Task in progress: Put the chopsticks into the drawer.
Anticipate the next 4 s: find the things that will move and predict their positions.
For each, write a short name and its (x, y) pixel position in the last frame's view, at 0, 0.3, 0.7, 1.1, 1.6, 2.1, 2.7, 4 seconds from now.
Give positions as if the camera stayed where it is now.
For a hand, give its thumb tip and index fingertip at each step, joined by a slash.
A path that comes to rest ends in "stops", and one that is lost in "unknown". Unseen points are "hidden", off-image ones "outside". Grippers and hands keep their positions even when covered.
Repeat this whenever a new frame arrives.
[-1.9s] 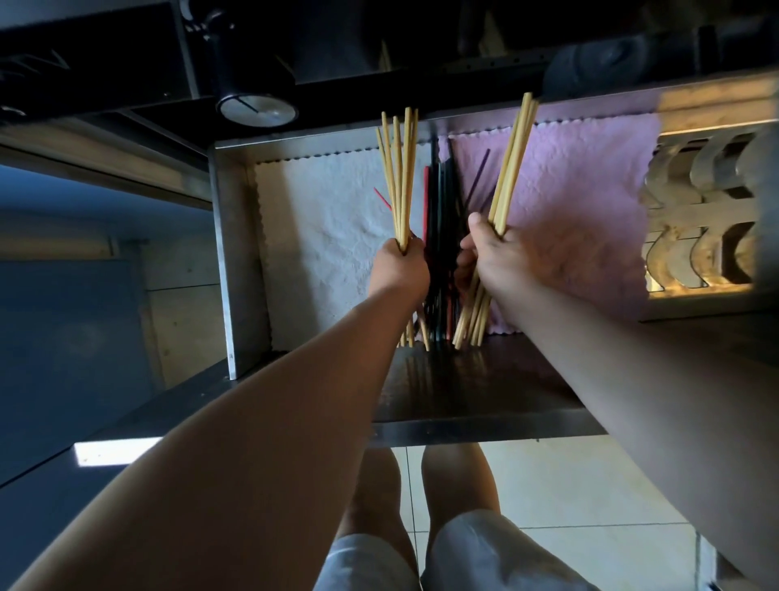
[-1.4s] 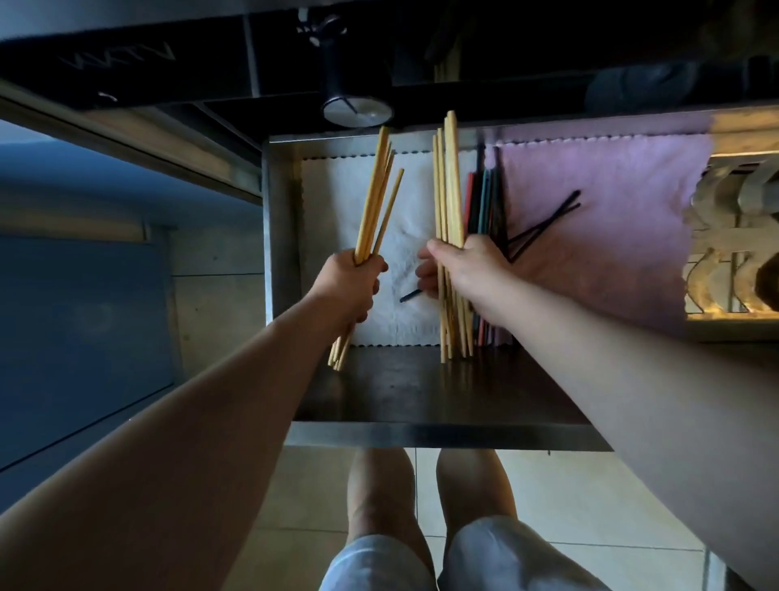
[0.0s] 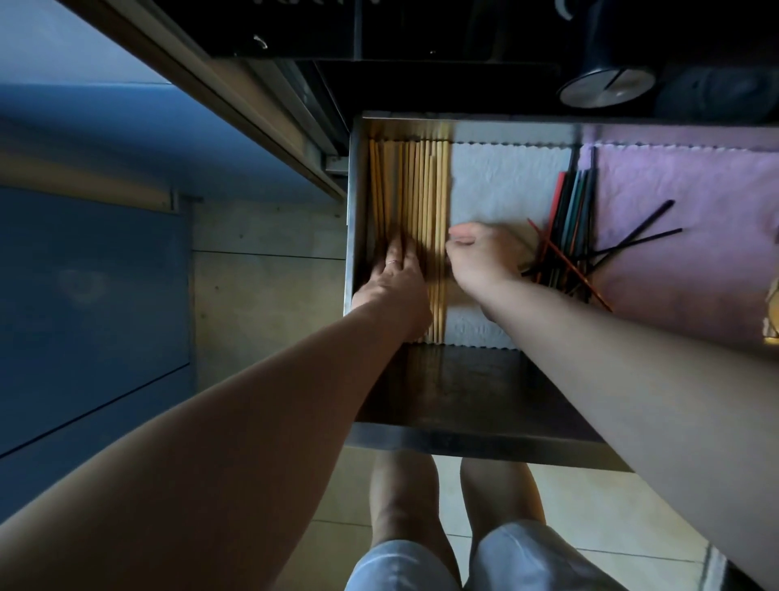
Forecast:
bundle of wooden chopsticks: (428, 240) (429, 240) (430, 241) (435, 241) (437, 240) (431, 240) (431, 241) (445, 242)
left hand: (415, 306)/(404, 235) (415, 306)/(400, 238) (419, 312)/(412, 236) (417, 304)/(437, 234) (411, 307)/(412, 230) (415, 306)/(412, 233) (411, 315)/(405, 251) (428, 324)/(423, 249)
right hand: (455, 239)/(449, 227) (452, 242)/(446, 230) (455, 245)/(448, 234) (459, 250)/(451, 255) (462, 243)/(451, 231) (448, 246)/(444, 229) (427, 230)/(428, 241) (464, 206)/(461, 219)

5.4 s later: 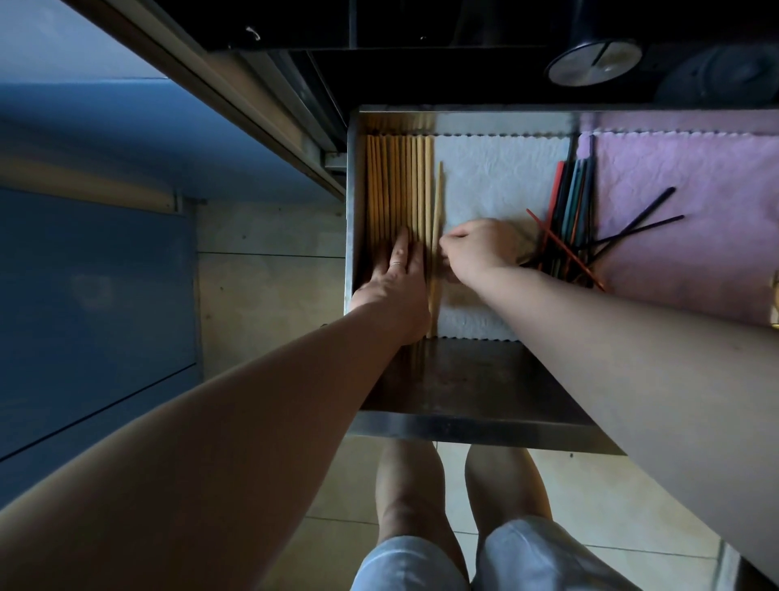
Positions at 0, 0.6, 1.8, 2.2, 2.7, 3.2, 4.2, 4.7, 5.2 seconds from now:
pair of black chopsticks: hidden hidden (566, 235) (544, 232) (536, 230) (541, 227) (516, 245) (518, 242) (510, 247)
pair of black chopsticks: (602, 249) (602, 249) (602, 249) (602, 249) (605, 266) (613, 264) (601, 263) (641, 244) (595, 241)
red chopstick: (568, 252) (568, 252) (597, 253) (655, 250) (673, 244) stops
left hand: (410, 300)/(414, 235) (410, 299)/(413, 236) (541, 267)/(533, 247) (520, 265)/(517, 260) (555, 255)/(551, 252) (548, 266)/(554, 268) (515, 255)/(506, 247) (514, 262)/(516, 267) (512, 263)/(515, 265)
right hand: (449, 238)/(440, 243) (460, 246)/(453, 234) (616, 273)/(611, 273) (660, 258)/(658, 259) (613, 258)/(601, 252) (633, 264)/(617, 262) (604, 248)/(619, 260) (645, 228)/(629, 240) (575, 235)/(577, 244)

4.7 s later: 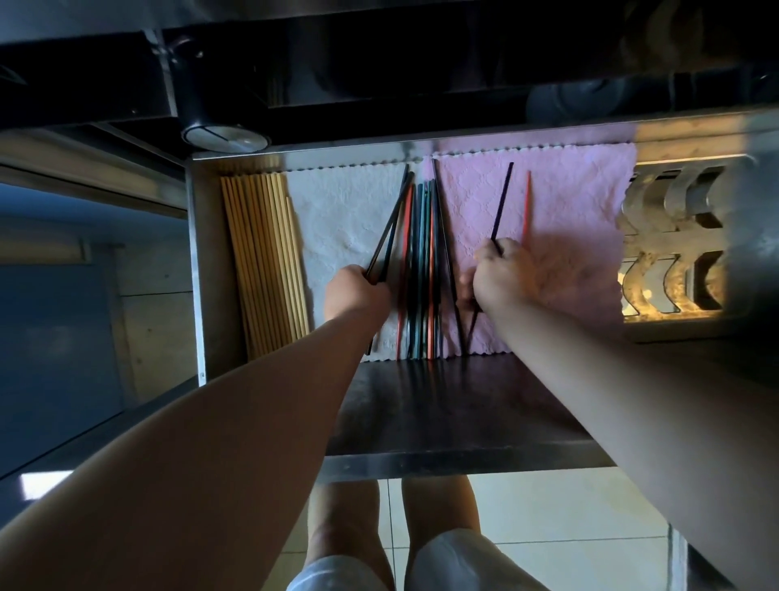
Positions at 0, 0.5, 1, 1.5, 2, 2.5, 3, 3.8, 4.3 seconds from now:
pair of black chopsticks: (376, 266) (360, 273) (359, 274) (341, 272) (307, 279) (301, 273) stops
pair of black chopsticks: (489, 256) (454, 256) (459, 259) (457, 246) (357, 269) (336, 269) (324, 267) (319, 266) (312, 257)
left hand: (375, 285)/(377, 290) (363, 289)/(368, 290) (362, 290)/(371, 291) (331, 297)/(353, 276) (312, 299)/(316, 286) (308, 308)/(301, 290) (290, 316)/(305, 254) (285, 326)/(309, 265) (285, 327)/(306, 265)
right hand: (486, 242)/(473, 254) (430, 253)/(436, 261) (447, 252)/(454, 253) (453, 242)/(456, 254) (341, 266)/(336, 279) (328, 274)/(342, 263) (331, 269)/(326, 269) (334, 265)/(325, 270) (338, 268)/(332, 276)

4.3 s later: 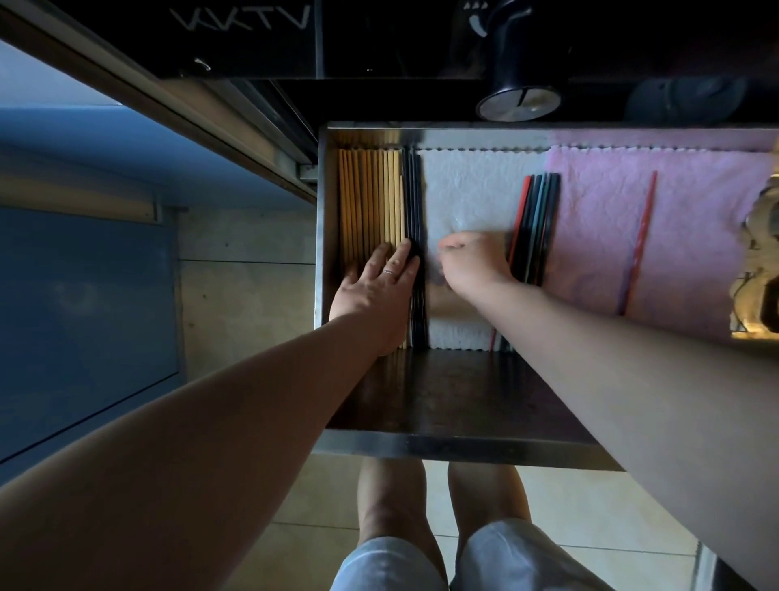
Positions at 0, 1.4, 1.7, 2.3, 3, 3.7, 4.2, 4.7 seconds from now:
red chopstick: (512, 255) (522, 255) (508, 252) (512, 247) (483, 249) (501, 250) (515, 245) (523, 242)
bunch of blue and green chopsticks: (523, 253) (523, 253) (523, 253) (510, 254) (476, 253) (486, 253) (507, 254) (517, 255)
bunch of blue and green chopsticks: (538, 253) (557, 261) (588, 256) (569, 260) (544, 253) (581, 254) (591, 260) (576, 264)
left hand: (388, 307)/(415, 247) (504, 278)/(506, 278) (501, 270)/(497, 262) (513, 264)/(516, 269) (477, 261)/(483, 263) (495, 248)/(492, 254) (520, 257)/(507, 257) (524, 256)/(522, 265)
right hand: (450, 253)/(439, 260) (559, 268)/(555, 278) (584, 262)/(575, 267) (559, 264)/(557, 273) (524, 248)/(535, 246) (581, 242)/(569, 255) (583, 253)/(565, 258) (561, 258)/(557, 275)

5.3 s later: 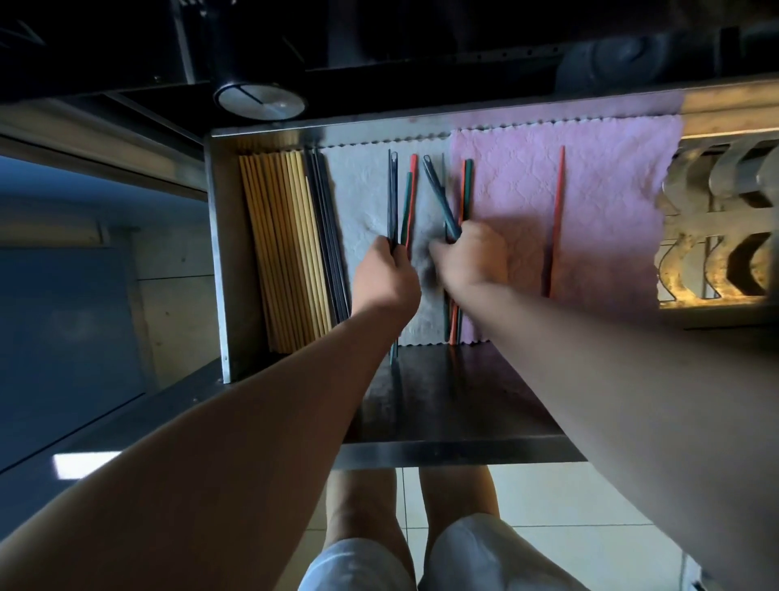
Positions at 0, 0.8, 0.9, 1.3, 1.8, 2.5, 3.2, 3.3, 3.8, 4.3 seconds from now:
bunch of blue and green chopsticks: (397, 250) (454, 249) (461, 253) (461, 248) (395, 251) (355, 260) stops
bunch of blue and green chopsticks: (461, 244) (564, 239) (579, 236) (586, 238) (510, 238) (423, 248) (399, 253) (397, 252) (381, 254) (372, 253)
left hand: (396, 242)/(402, 258) (465, 262)/(452, 256) (470, 265)/(457, 260) (470, 246)/(462, 258) (402, 238)/(399, 254) (374, 253)/(377, 258) (354, 285)/(356, 265) (355, 284)/(356, 265) (335, 283)/(337, 239) (335, 296)/(347, 229)
right hand: (438, 237)/(451, 240) (556, 224)/(549, 227) (568, 220)/(568, 225) (569, 208)/(548, 231) (495, 224)/(483, 249) (402, 242)/(396, 260) (380, 257)/(391, 244) (381, 259)/(396, 243) (403, 251)/(400, 237) (389, 244)/(385, 231)

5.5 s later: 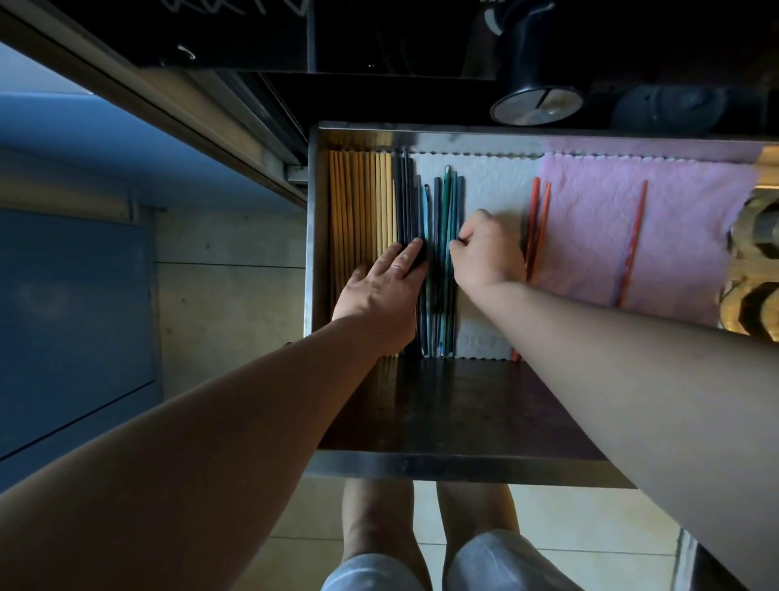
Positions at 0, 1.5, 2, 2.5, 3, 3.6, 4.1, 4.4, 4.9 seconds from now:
left hand: (399, 302)/(430, 250) (398, 292)/(421, 248) (395, 308)/(434, 255) (394, 313)/(430, 255) (383, 304)/(417, 255) (396, 314)/(442, 262) (423, 302)/(454, 251) (422, 302)/(455, 248) (416, 310)/(442, 248)
right hand: (458, 234)/(464, 234) (427, 252)/(430, 265) (441, 240)/(438, 246) (439, 231)/(446, 241) (417, 235)/(426, 246) (458, 241)/(462, 244) (472, 247)/(477, 257) (482, 246)/(488, 258) (449, 260)/(462, 272)

